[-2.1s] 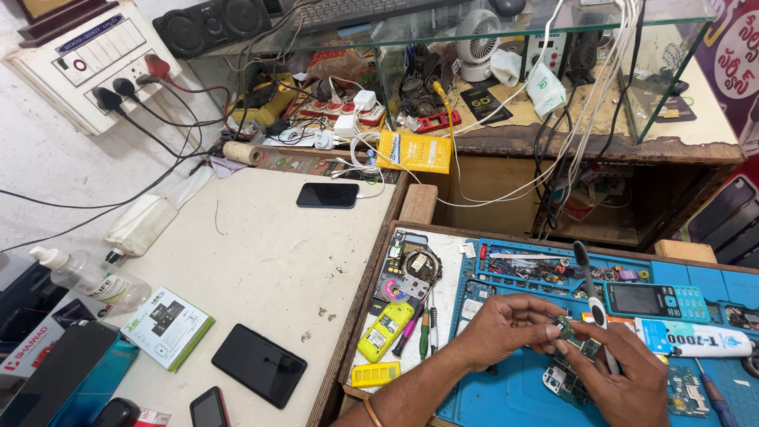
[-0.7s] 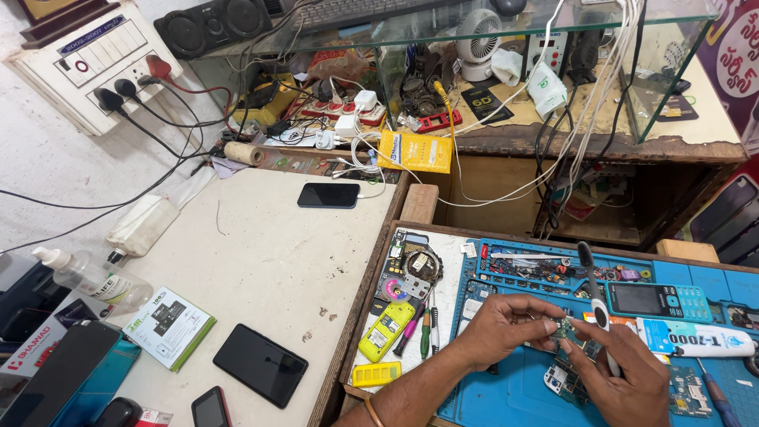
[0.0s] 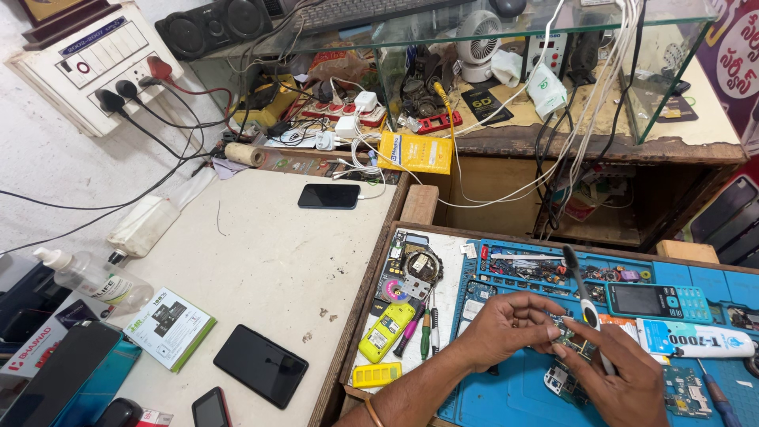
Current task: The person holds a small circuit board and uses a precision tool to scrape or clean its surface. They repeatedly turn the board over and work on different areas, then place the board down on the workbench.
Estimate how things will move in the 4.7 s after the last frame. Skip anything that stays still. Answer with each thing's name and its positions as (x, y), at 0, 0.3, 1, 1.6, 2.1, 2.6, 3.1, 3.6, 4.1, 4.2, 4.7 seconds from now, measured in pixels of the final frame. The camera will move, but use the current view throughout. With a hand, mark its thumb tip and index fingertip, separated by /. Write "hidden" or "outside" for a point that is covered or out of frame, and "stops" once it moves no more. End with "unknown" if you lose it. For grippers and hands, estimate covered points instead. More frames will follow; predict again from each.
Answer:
small green circuit board: (572, 361) (572, 361) (572, 361) (572, 362) (577, 370) (575, 360) (574, 356) (584, 315) (525, 297) (511, 287) (505, 285)
gray and white toothbrush: (588, 308) (597, 309) (590, 309) (600, 306) (605, 303) (589, 302) (568, 318) (619, 299) (555, 326) (568, 322) (566, 319)
left hand: (553, 328)/(562, 313) (555, 334)/(559, 326) (553, 333)/(559, 316) (552, 334)/(563, 323) (527, 302)/(533, 294) (530, 297)/(529, 291) (545, 316)/(544, 308) (545, 321)/(554, 318) (497, 280)/(541, 276) (483, 271)/(531, 266) (480, 265)/(526, 278)
right hand: (559, 352)/(571, 320) (561, 354)/(576, 332) (560, 357)/(571, 328) (562, 351)/(579, 324) (584, 338)/(587, 317) (564, 390)/(585, 315) (559, 385)/(562, 328) (592, 339)/(601, 320) (536, 357)/(542, 339) (558, 354)/(550, 334) (573, 346)/(577, 316)

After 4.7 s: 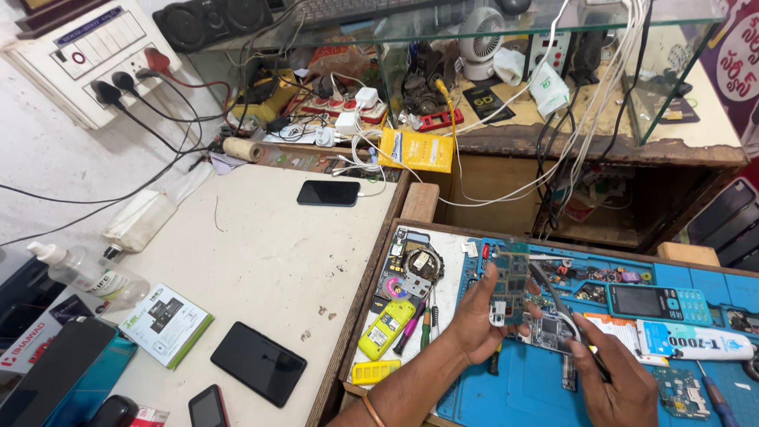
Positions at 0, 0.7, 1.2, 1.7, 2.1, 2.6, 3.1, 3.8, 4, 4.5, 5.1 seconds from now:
small green circuit board: (509, 285) (502, 274) (522, 291) (522, 295) (509, 297) (494, 281) (531, 300) (517, 284) (516, 283) (507, 287) (510, 290)
gray and white toothbrush: (569, 320) (543, 325) (559, 326) (558, 321) (550, 333) (540, 338) (563, 327) (557, 323) (553, 324) (545, 324) (545, 331)
left hand: (484, 265)/(529, 278) (495, 269)/(500, 243) (516, 286)/(509, 240) (501, 273)/(517, 238) (490, 262)/(536, 263) (475, 257)/(502, 242) (522, 290)/(538, 257) (509, 285)/(512, 245) (487, 274)/(518, 252) (489, 275)/(520, 258) (510, 299)/(502, 243)
right hand: (576, 348)/(581, 317) (555, 356)/(555, 326) (563, 345)/(566, 319) (563, 343)/(568, 319) (558, 359)/(556, 327) (550, 364)/(548, 335) (565, 350)/(568, 323) (565, 349)/(564, 321) (561, 348)/(563, 322) (553, 355)/(555, 325) (553, 359)/(555, 331)

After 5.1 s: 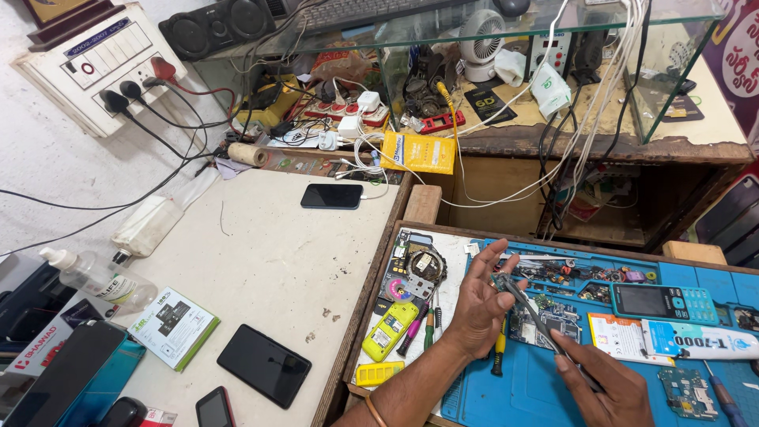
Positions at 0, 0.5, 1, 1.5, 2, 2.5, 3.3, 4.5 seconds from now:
small green circuit board: (510, 291) (510, 288) (506, 287) (495, 283) (503, 290) (532, 321) (588, 328) (544, 269)
gray and white toothbrush: (547, 332) (547, 332) (544, 333) (542, 335) (540, 343) (601, 318) (652, 298) (595, 306)
left hand: (508, 299)/(501, 244) (513, 305)/(502, 241) (495, 295)/(502, 239) (461, 265)/(500, 238) (476, 289)/(507, 236) (495, 315)/(540, 256) (545, 314)/(556, 301) (503, 268)/(527, 270)
right hand: (556, 360)/(557, 332) (556, 361)/(557, 332) (554, 363)/(554, 331) (552, 363)/(550, 329) (549, 372)/(546, 339) (570, 363)/(580, 332) (599, 358)/(626, 312) (601, 339)/(603, 305)

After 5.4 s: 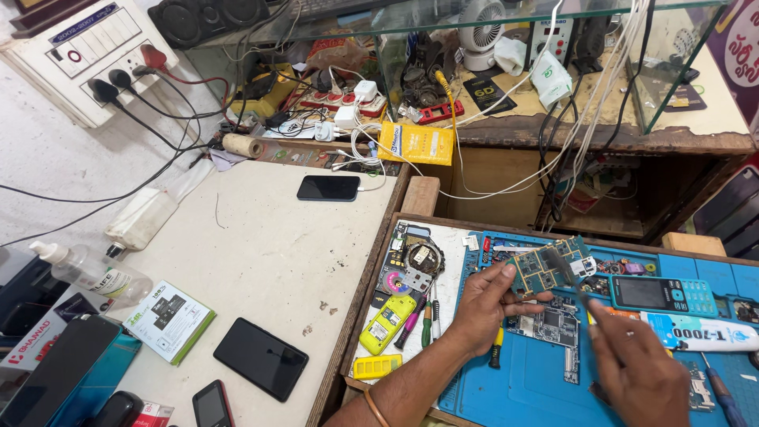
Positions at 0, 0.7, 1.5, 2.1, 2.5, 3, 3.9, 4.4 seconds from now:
small green circuit board: (551, 264) (554, 267) (543, 250) (541, 253) (554, 265) (555, 266) (550, 258) (548, 258)
gray and white toothbrush: (585, 301) (579, 319) (554, 315) (600, 297) (582, 297) (593, 295) (641, 289) (592, 306)
left hand: (508, 264)/(533, 270) (509, 266)/(533, 270) (498, 259)/(520, 260) (499, 262)/(521, 262) (511, 269)/(533, 273) (515, 271)/(537, 271) (501, 262)/(525, 269) (505, 266)/(526, 268)
right hand: (593, 335)/(595, 306) (576, 345)/(580, 316) (565, 353)/(563, 320) (607, 331)/(611, 299) (589, 338)/(589, 304) (602, 333)/(602, 299) (630, 322)/(625, 296) (595, 335)/(598, 301)

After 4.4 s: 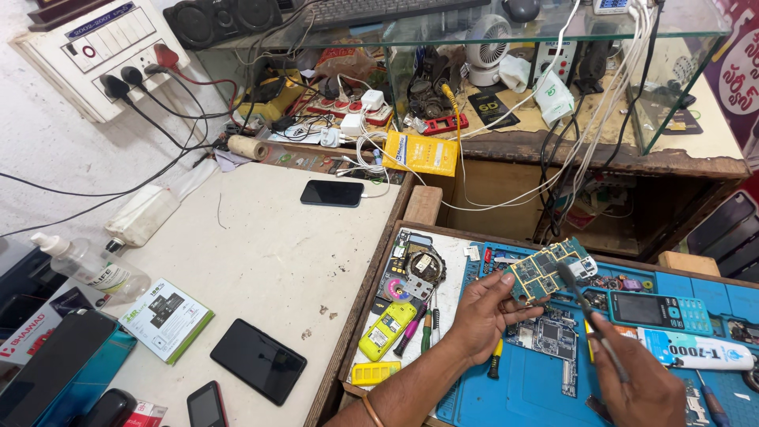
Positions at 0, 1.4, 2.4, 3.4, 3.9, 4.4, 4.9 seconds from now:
small green circuit board: (550, 270) (552, 267) (562, 277) (578, 326) (574, 331) (577, 342) (565, 345)
gray and white toothbrush: (592, 320) (568, 329) (601, 315) (640, 306) (633, 309) (628, 310) (605, 315)
left hand: (507, 276)/(528, 279) (514, 277)/(533, 281) (519, 281)/(541, 286) (533, 298)/(550, 290) (536, 303)/(547, 285) (567, 378)/(567, 314) (562, 376)/(560, 322)
right hand: (594, 349)/(598, 315) (575, 359)/(571, 328) (605, 344)/(609, 310) (592, 363)/(626, 316) (587, 369)/(617, 323) (587, 376)/(609, 325) (573, 382)/(594, 330)

